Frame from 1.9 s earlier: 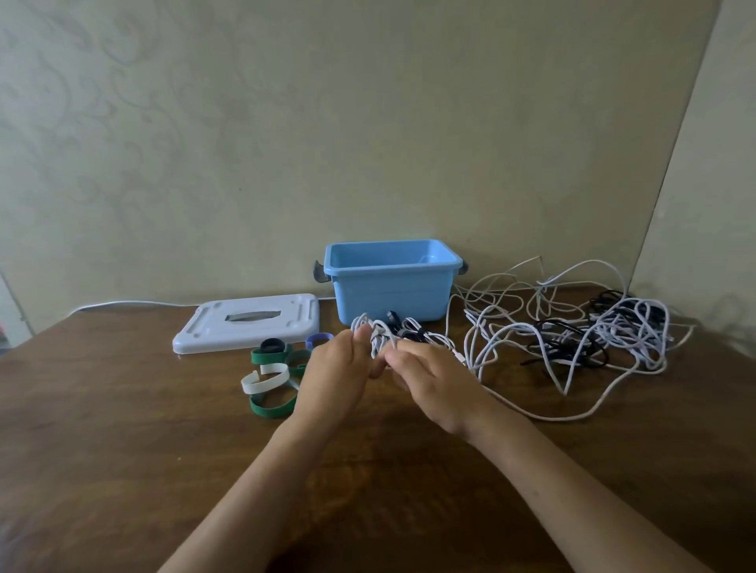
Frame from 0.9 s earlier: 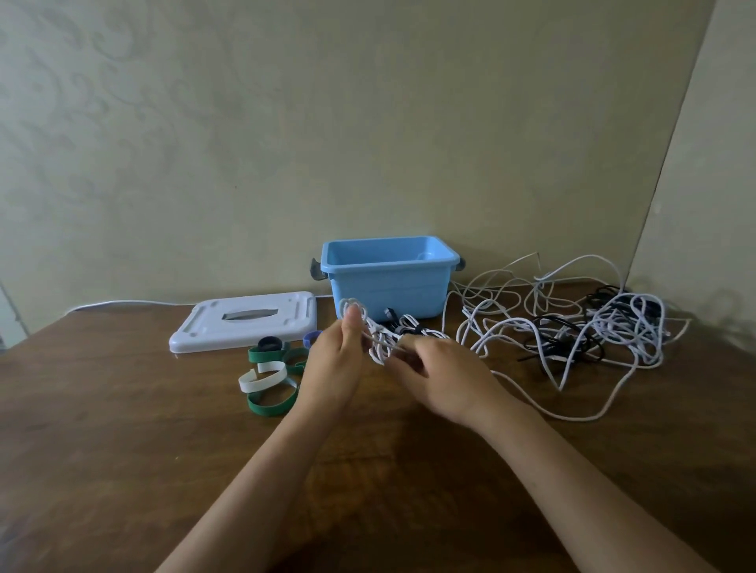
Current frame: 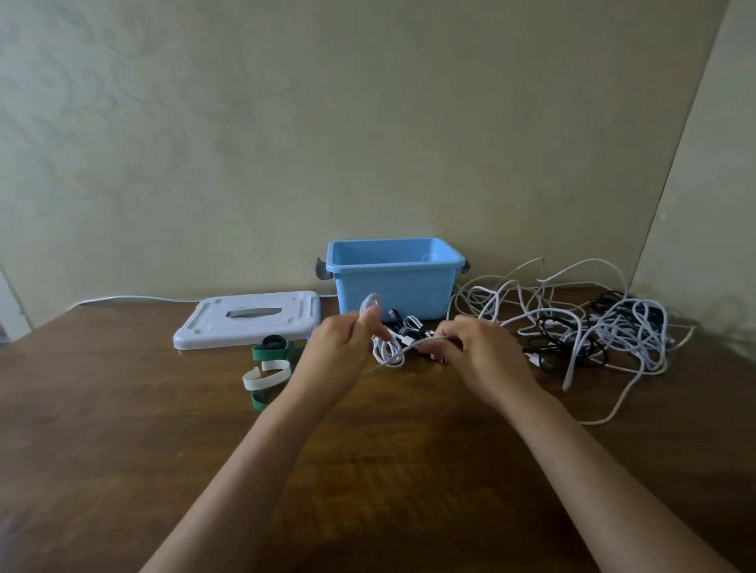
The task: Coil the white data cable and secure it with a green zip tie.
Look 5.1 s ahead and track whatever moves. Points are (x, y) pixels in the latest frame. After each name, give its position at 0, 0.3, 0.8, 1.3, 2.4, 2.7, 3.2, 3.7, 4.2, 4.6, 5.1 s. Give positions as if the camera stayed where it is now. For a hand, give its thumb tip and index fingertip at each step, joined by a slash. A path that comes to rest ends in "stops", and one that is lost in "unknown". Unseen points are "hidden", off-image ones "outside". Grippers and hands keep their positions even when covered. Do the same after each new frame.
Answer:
white data cable: (370, 314) (401, 348) (368, 316) (379, 322) (364, 314) (373, 320) (344, 309) (374, 327) (331, 304) (362, 312) (404, 344)
left hand: (377, 303)/(389, 341) (398, 336)/(391, 374) (369, 308)/(372, 354) (393, 312)/(393, 361) (367, 292)/(368, 345) (377, 310)/(376, 351) (348, 290)/(351, 336) (371, 308)/(380, 354) (326, 288)/(348, 317) (358, 296)/(379, 334) (403, 334)/(396, 372)
right hand: (416, 341)/(434, 356) (415, 340)/(433, 351) (412, 324)/(400, 334) (377, 354)/(376, 378) (428, 343)/(448, 355) (420, 312)/(425, 331) (432, 320)/(439, 335) (375, 351)/(375, 368) (378, 378)/(385, 400) (373, 385)/(392, 412) (418, 320)/(419, 355)

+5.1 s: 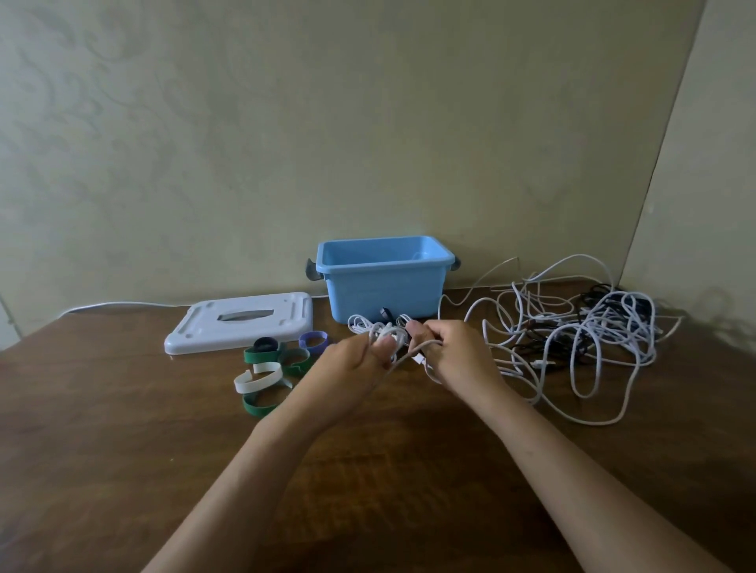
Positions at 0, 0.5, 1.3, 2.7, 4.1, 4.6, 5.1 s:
white data cable: (393, 343) (399, 358) (360, 324) (346, 317) (319, 300) (361, 321) (387, 338)
left hand: (392, 332)/(386, 371) (418, 371)/(394, 395) (383, 319)/(377, 357) (356, 308)/(355, 347) (330, 290)/(344, 330) (373, 315)/(384, 350) (408, 335)/(392, 375)
right hand: (407, 318)/(409, 353) (403, 321)/(402, 344) (360, 359)/(359, 366) (384, 364)/(402, 389) (360, 382)/(359, 396) (378, 358)/(394, 373) (405, 318)/(404, 368)

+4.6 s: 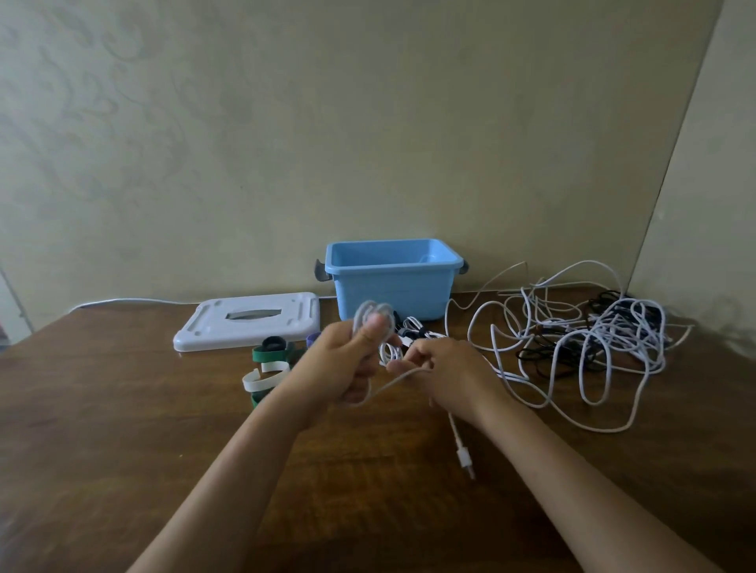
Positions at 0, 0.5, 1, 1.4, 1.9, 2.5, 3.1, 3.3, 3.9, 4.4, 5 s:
white data cable: (371, 323) (397, 340) (369, 327) (382, 351) (381, 356) (389, 360) (394, 376) (398, 374) (402, 369) (250, 325) (233, 328)
left hand: (384, 316)/(394, 351) (418, 337)/(401, 377) (388, 320)/(386, 354) (399, 380)/(388, 353) (384, 371)/(382, 356) (402, 358)/(393, 356) (400, 376)/(393, 371) (402, 392)/(402, 391) (409, 385)/(409, 368) (254, 335)/(241, 363) (239, 329)/(233, 357)
right hand: (387, 359)/(403, 374) (415, 320)/(412, 370) (392, 347)/(393, 356) (394, 340)/(396, 371) (383, 333)/(383, 371) (392, 336)/(403, 364) (389, 340)/(410, 377) (401, 337)/(414, 371) (397, 336)/(419, 379) (368, 360)/(362, 363) (312, 356)/(304, 353)

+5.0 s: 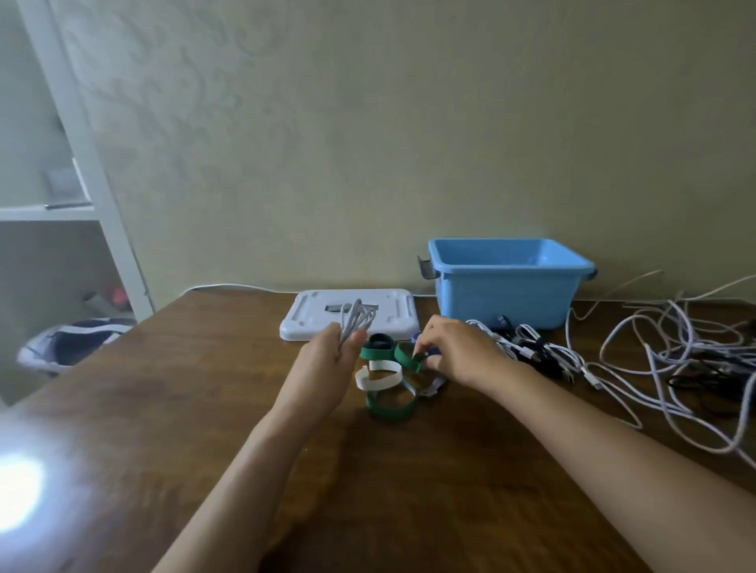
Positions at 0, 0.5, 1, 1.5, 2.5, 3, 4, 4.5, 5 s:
white data cable: (353, 324) (374, 317) (518, 332) (548, 349) (541, 343) (566, 395) (594, 427) (543, 415) (533, 385)
green cable tie: (409, 356) (496, 337) (568, 352) (530, 364) (540, 364) (555, 397) (584, 412) (555, 399) (529, 378)
left hand: (361, 325)/(351, 353) (383, 324)/(373, 352) (532, 341)/(518, 364) (539, 372)/(528, 384) (528, 333)/(531, 358) (565, 369)/(567, 394) (589, 408)/(575, 404) (549, 386)/(567, 395) (517, 366)/(531, 389)
right hand: (421, 359)/(411, 354) (482, 329)/(474, 330) (565, 347)/(561, 343) (539, 359)/(564, 356) (535, 378)/(537, 350) (561, 398)/(547, 386) (580, 382)/(566, 345) (537, 374)/(554, 358) (530, 397)/(532, 367)

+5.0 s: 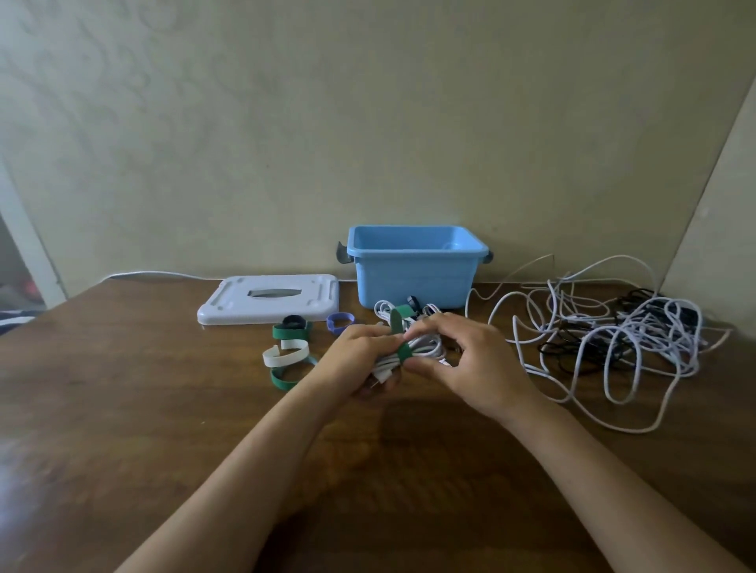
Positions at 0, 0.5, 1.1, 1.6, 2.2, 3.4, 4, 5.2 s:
white data cable: (408, 352) (414, 345) (423, 347) (406, 359) (403, 355) (421, 348) (422, 349) (426, 342)
green cable tie: (403, 346) (404, 335) (416, 328) (415, 342) (404, 346) (411, 355) stops
left hand: (399, 336)/(407, 355) (403, 322)/(409, 348) (410, 334)/(411, 347) (414, 338)/(413, 352) (406, 336)/(402, 344) (411, 340)/(408, 350) (415, 344)/(418, 343) (412, 337)/(416, 329)
right hand: (402, 362)/(405, 336) (402, 355)/(409, 335) (402, 356)/(417, 347) (417, 328)/(415, 346) (405, 363)/(410, 333) (410, 356)/(413, 345) (418, 344)/(416, 352) (413, 346)/(418, 338)

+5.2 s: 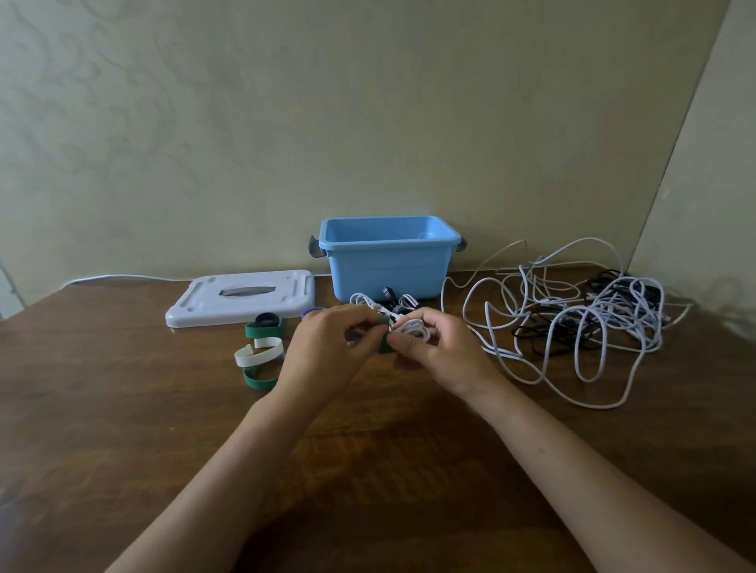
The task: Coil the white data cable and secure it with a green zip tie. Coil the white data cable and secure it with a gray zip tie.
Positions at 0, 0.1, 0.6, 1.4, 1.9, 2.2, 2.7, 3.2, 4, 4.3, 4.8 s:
white data cable: (399, 332) (401, 332) (393, 348) (395, 328) (446, 314) (444, 315) (435, 320) (425, 327) (333, 313) (338, 314) (345, 310)
green cable tie: (386, 343) (388, 342) (396, 348) (394, 318) (439, 303) (437, 305) (427, 311) (416, 319) (329, 308) (333, 311) (341, 309)
large green cable tie loop: (261, 379) (261, 379) (261, 379) (261, 379) (261, 379) (246, 378) (200, 371) stops
white cable tie: (259, 352) (259, 352) (259, 352) (259, 352) (259, 352) (241, 358) (194, 345) stops
green and black rolled ties: (265, 326) (265, 326) (265, 326) (265, 326) (265, 326) (265, 325) (246, 327) (239, 328) stops
blue cable tie: (311, 313) (311, 313) (311, 313) (311, 313) (311, 313) (318, 317) (311, 317) (278, 316) (290, 317) stops
gray cable tie: hidden hidden hidden hidden (368, 318) (346, 331) (325, 327) (312, 328) (260, 331) stops
left hand: (385, 328)/(388, 320) (385, 326)/(388, 320) (409, 355)/(397, 334) (378, 311)/(387, 334) (364, 345)/(361, 326) (348, 344)/(336, 341) (325, 331)/(318, 316) (322, 338)/(311, 319) (316, 328)/(320, 317) (317, 331)/(325, 324) (366, 332)/(365, 317)
right hand: (386, 337)/(391, 329) (387, 333)/(390, 329) (389, 320)/(396, 351) (396, 318)/(393, 327) (443, 301)/(430, 311) (441, 298)/(430, 308) (431, 305)/(423, 312) (419, 312)/(413, 317) (338, 309)/(344, 305) (345, 301)/(346, 292) (468, 328)/(468, 307)

